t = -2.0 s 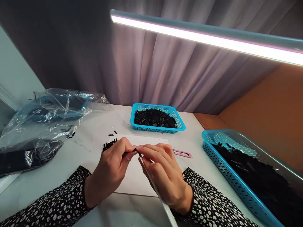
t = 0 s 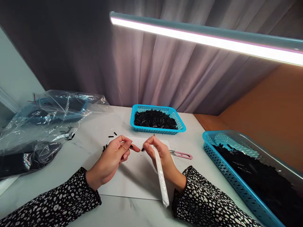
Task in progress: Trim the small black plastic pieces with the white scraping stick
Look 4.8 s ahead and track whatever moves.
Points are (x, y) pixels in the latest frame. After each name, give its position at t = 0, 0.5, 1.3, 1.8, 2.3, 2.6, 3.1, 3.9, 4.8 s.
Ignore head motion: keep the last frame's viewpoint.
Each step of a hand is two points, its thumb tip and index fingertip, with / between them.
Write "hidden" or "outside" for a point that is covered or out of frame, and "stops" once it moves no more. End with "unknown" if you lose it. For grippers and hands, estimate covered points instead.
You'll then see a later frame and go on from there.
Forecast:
white scraping stick: (160, 173) (161, 179) (176, 179) (191, 161) (166, 186) (165, 186) (159, 163) (189, 176) (163, 188)
left hand: (135, 138)/(132, 146) (138, 142)/(133, 152) (135, 144)/(137, 143) (137, 143)/(137, 144) (136, 141)/(136, 144) (139, 140)/(136, 151) (135, 142)/(131, 147) (126, 142)/(129, 146) (130, 145)/(130, 151)
right hand: (143, 143)/(145, 150) (137, 152)/(136, 147) (146, 142)/(147, 150) (149, 139)/(148, 146) (141, 149)/(140, 153) (141, 150)/(140, 153) (142, 132)/(144, 138) (145, 147)/(143, 141) (140, 157)/(136, 163)

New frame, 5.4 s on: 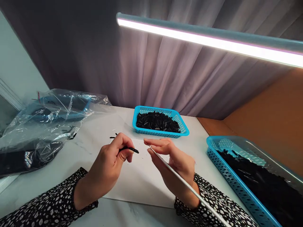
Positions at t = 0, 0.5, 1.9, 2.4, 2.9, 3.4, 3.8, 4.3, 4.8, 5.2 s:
white scraping stick: (188, 186) (178, 193) (157, 188) (157, 185) (181, 176) (170, 155) (157, 185) (169, 184) (172, 186) (157, 190)
small black plastic piece: (134, 150) (134, 152) (136, 151) (143, 150) (147, 148) hidden hidden hidden hidden hidden
left hand: (131, 147)/(131, 152) (130, 147)/(131, 153) (134, 148)/(132, 154) (138, 148)/(137, 151) (138, 146)/(138, 150) (135, 145)/(136, 138) (135, 148)/(138, 142) (135, 142)/(135, 143) (134, 155)/(139, 138) (135, 157)/(139, 137)
right hand: (150, 151)/(150, 155) (149, 162)/(142, 167) (138, 151)/(137, 156) (140, 151)/(140, 150) (151, 146)/(146, 146) (145, 140)/(140, 144) (139, 150)/(137, 148) (145, 146)/(141, 149) (140, 147)/(138, 148) (137, 152)/(133, 152)

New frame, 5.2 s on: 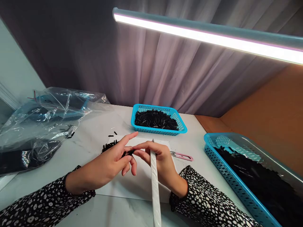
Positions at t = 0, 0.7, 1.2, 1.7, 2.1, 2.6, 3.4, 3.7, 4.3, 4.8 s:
white scraping stick: (155, 186) (170, 184) (182, 169) (172, 184) (175, 182) (198, 167) (172, 184) (179, 184) (186, 171) (173, 185)
left hand: (133, 155)/(137, 135) (132, 143)/(133, 145) (134, 142)/(133, 145) (135, 145)/(131, 150) (130, 143)/(133, 145) (132, 142)/(130, 145) (126, 142)/(132, 141) (126, 139)/(131, 138) (128, 142)/(134, 135) (129, 148)/(137, 137)
right hand: (135, 150)/(131, 150) (141, 142)/(141, 146) (145, 137)/(143, 145) (137, 149)/(137, 144) (141, 142)/(142, 146) (150, 137)/(151, 146) (141, 144)/(140, 145) (143, 142)/(145, 149) (147, 141)/(145, 146) (139, 148)/(135, 148)

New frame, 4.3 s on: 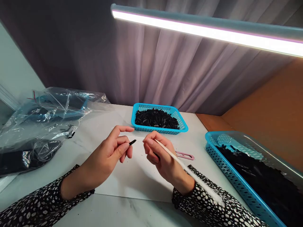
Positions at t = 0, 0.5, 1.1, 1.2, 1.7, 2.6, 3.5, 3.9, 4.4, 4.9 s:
white scraping stick: (187, 170) (173, 185) (172, 184) (172, 184) (160, 120) (178, 189) (179, 189) (159, 199) (189, 182) (168, 182)
left hand: (128, 141)/(133, 134) (129, 148)/(137, 136) (133, 150)/(138, 138) (134, 150)/(137, 143) (134, 143)/(134, 144) (127, 149)/(129, 154) (128, 153)/(133, 156) (129, 153)/(131, 158) (127, 153)/(129, 158) (130, 153)/(131, 159)
right hand: (147, 140)/(145, 145) (139, 148)/(135, 148) (137, 148)/(135, 149) (137, 150)/(135, 150) (152, 107)/(153, 111) (137, 157)/(139, 164) (139, 157)/(140, 163) (140, 163)/(135, 170) (150, 141)/(151, 147) (137, 147)/(138, 149)

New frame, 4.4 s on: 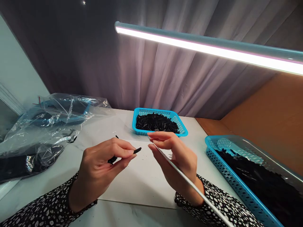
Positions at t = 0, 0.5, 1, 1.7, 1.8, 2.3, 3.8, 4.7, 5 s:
white scraping stick: (190, 183) (170, 185) (222, 181) (180, 192) (180, 192) (170, 206) (171, 159) (154, 172) (164, 173)
left hand: (130, 156)/(133, 161) (133, 156)/(135, 162) (133, 151)/(132, 154) (132, 152)/(133, 152) (132, 152)/(133, 153) (134, 153)/(132, 156) (125, 149)/(125, 151) (137, 135)/(135, 141) (133, 138)/(134, 145)
right hand: (152, 145)/(154, 150) (140, 150)/(141, 153) (158, 139)/(143, 138) (144, 160)/(145, 167) (143, 159)/(144, 167) (144, 163)/(141, 171) (153, 131)/(147, 135) (138, 147)/(140, 147) (145, 143)/(146, 143)

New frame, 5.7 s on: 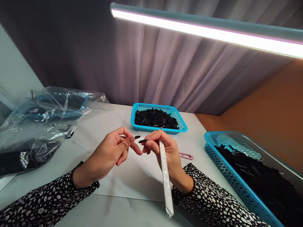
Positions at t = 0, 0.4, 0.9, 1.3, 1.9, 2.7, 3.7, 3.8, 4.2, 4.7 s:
white scraping stick: (166, 177) (184, 162) (167, 183) (167, 182) (170, 183) (178, 163) (173, 189) (172, 190) (169, 191) (166, 193)
pink-handled snips: (186, 156) (186, 156) (186, 156) (186, 156) (186, 156) (172, 150) (147, 152) (147, 152) stops
small black plastic piece: hidden hidden (141, 141) (140, 143) (137, 143) (142, 151) (139, 149) stops
left hand: (138, 134)/(131, 144) (140, 136)/(130, 147) (127, 127)/(129, 143) (123, 126)/(123, 136) (138, 143)/(137, 142) (145, 151)/(141, 149) (141, 151)/(138, 148) (141, 151)/(138, 148) (142, 151)/(137, 149) (141, 154)/(136, 151)
right hand: (146, 141)/(148, 144) (146, 140)/(145, 138) (140, 145)/(140, 140) (141, 146)/(139, 143) (139, 137)/(137, 143) (176, 154)/(172, 151) (154, 157)/(139, 142) stops

